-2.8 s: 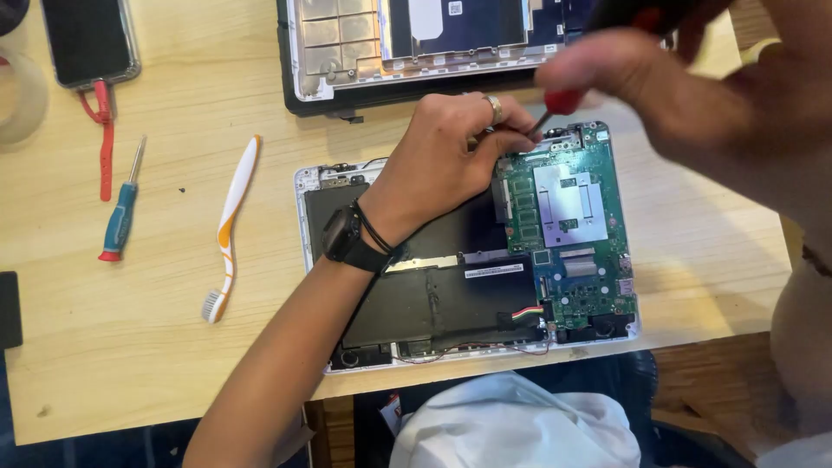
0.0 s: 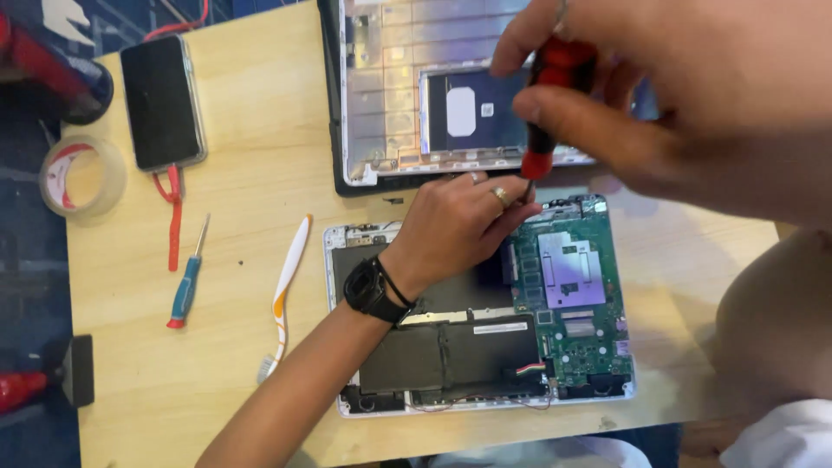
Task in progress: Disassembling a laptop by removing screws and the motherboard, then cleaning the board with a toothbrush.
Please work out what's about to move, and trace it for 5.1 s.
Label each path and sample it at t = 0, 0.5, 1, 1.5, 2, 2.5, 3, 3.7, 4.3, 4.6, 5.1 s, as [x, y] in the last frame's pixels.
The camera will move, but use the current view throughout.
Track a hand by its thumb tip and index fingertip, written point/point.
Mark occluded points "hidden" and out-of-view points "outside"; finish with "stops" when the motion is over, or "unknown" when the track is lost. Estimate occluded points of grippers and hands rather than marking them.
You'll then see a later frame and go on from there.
red and black screwdriver: [551, 110] [574, 157] [549, 160] [563, 205] [576, 173] [551, 159] [563, 167] [568, 164] [565, 168] [570, 161] [567, 172]
left hand: [532, 208]/[520, 196] [535, 223]/[520, 211] [518, 220]/[511, 209] [517, 227]/[519, 212] [520, 224]/[521, 207] [519, 224]/[525, 199] [519, 224]/[522, 212] [512, 222]/[519, 202] [514, 219]/[517, 209] [513, 214]/[521, 204] [519, 222]/[510, 209]
right hand: [509, 101]/[497, 60] [558, 168]/[600, 119] [548, 166]/[540, 128] [533, 191]/[587, 153] [583, 170]/[568, 138] [541, 162]/[555, 129] [513, 195]/[559, 142] [552, 155]/[559, 116] [522, 167]/[583, 140] [535, 171]/[568, 121] [517, 188]/[577, 148]

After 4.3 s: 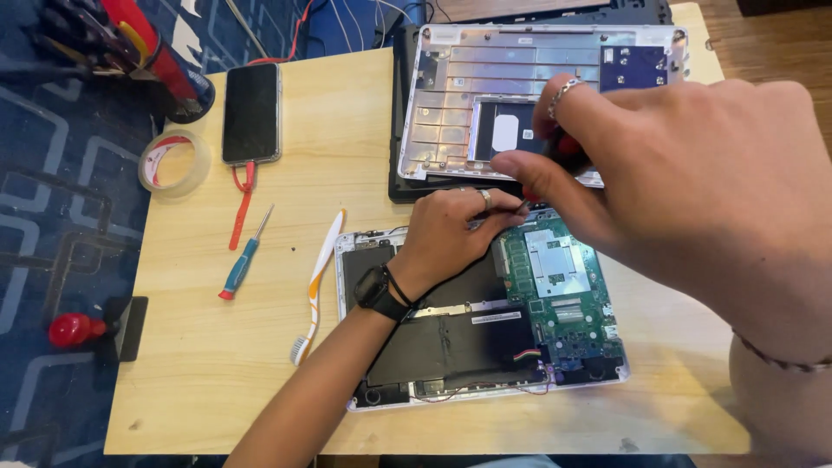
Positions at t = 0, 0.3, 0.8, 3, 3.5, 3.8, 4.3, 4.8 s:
red and black screwdriver: [556, 159] [558, 150] [557, 161] hidden hidden hidden [625, 129] [628, 132]
left hand: [520, 217]/[523, 209] [519, 213]/[527, 205] [524, 221]/[517, 209] [347, 180]/[347, 175] [337, 154]/[343, 147] [359, 135]/[360, 140] [369, 138]/[370, 142] [372, 140]/[372, 145]
right hand: [517, 157]/[573, 136] [526, 157]/[557, 117] [512, 174]/[567, 142] unknown

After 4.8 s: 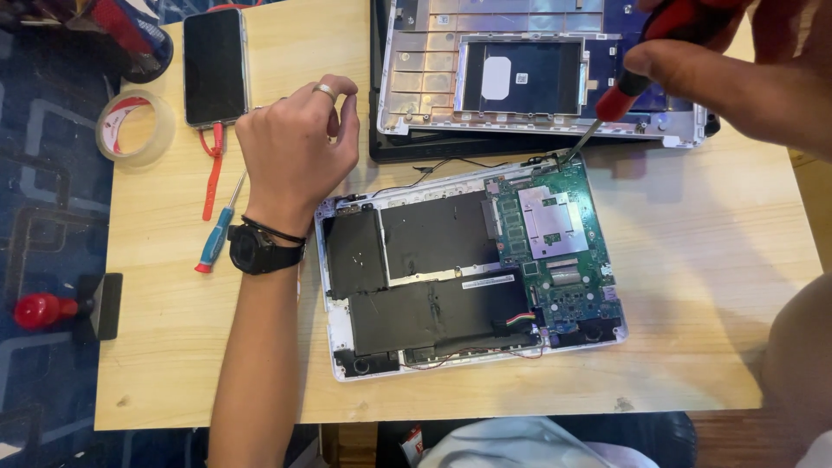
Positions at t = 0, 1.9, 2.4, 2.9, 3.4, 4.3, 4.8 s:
red and black screwdriver: [637, 74] hidden hidden [634, 72] [642, 76] [658, 65] [651, 69]
left hand: [349, 94]/[350, 100] [365, 108]/[363, 113] [366, 110]/[366, 115] [359, 88]/[365, 84] [599, 130]/[610, 118] [590, 143]/[603, 137] [591, 147]/[599, 146]

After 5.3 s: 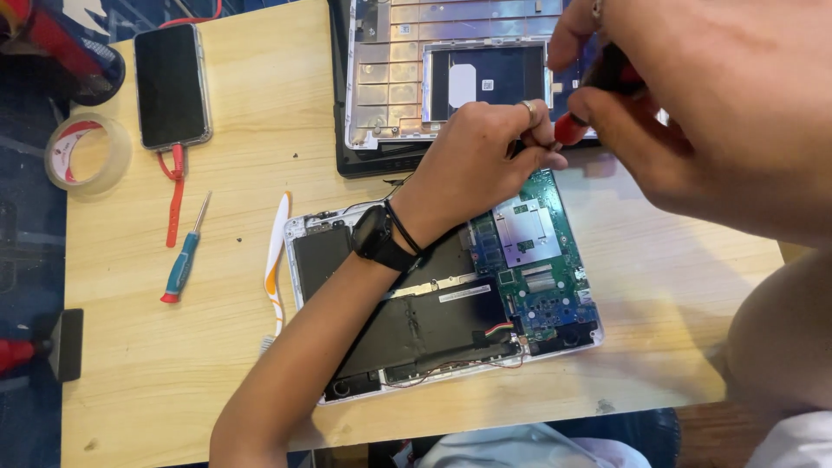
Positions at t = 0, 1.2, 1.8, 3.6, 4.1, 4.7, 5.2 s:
red and black screwdriver: [598, 88] [593, 102] [608, 84] hidden hidden [677, 153] [671, 197]
left hand: [566, 163]/[539, 158] [562, 146]/[549, 141] [572, 155]/[554, 134] [606, 212]/[596, 203] [606, 206]/[591, 199] [606, 227]/[587, 209] [603, 240]/[603, 243]
right hand: [586, 101]/[573, 61] [581, 65]/[594, 60] [633, 84]/[588, 56] unknown

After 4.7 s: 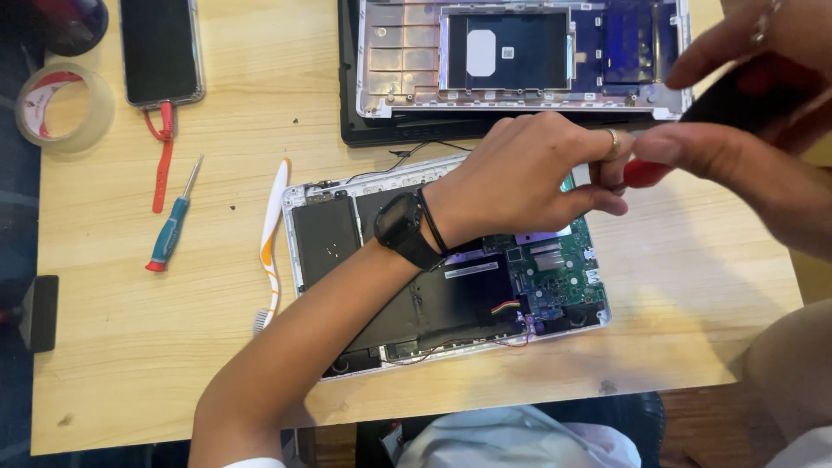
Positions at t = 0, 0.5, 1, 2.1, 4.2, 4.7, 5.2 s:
red and black screwdriver: [709, 127] [702, 171] [705, 183] [738, 173] hidden hidden [757, 119]
left hand: [626, 204]/[608, 185] [622, 218]/[621, 221] [638, 235]/[607, 207] [634, 227]/[615, 208] [277, 136]/[272, 133] [292, 138]/[282, 127] [284, 99]/[284, 111]
right hand: [631, 139]/[677, 83] [693, 182]/[685, 135] [707, 185]/[668, 128] [693, 159]/[754, 93] unknown

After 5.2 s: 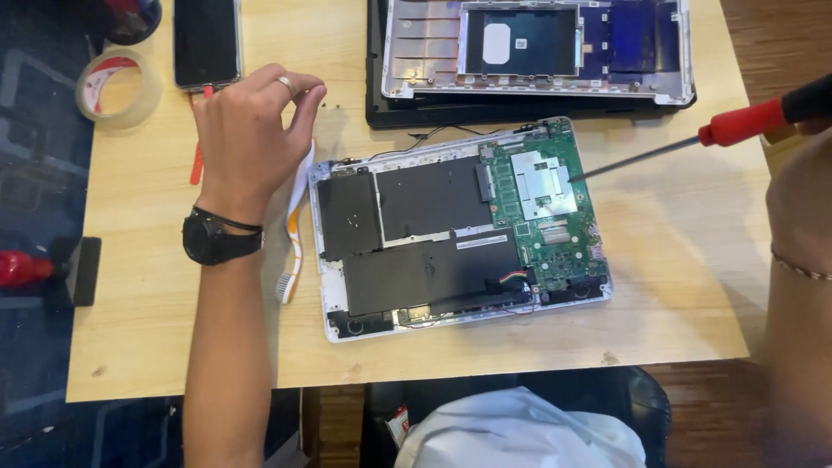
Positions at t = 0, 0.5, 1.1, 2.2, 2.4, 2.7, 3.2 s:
red and black screwdriver: [761, 120] [661, 149] [644, 147] [553, 147] [549, 148] [562, 131] [543, 152]
left hand: [315, 85]/[314, 96] [335, 95]/[327, 110] [349, 96]/[339, 109] [517, 196]/[504, 193] [520, 202]/[503, 194] [513, 200]/[525, 179] [523, 217]/[511, 194]
right hand: outside/[826, 116] [709, 141]/[706, 105] [682, 141]/[683, 109] [563, 149]/[566, 78] [519, 156]/[548, 103] [569, 120]/[548, 82] [550, 155]/[538, 114]

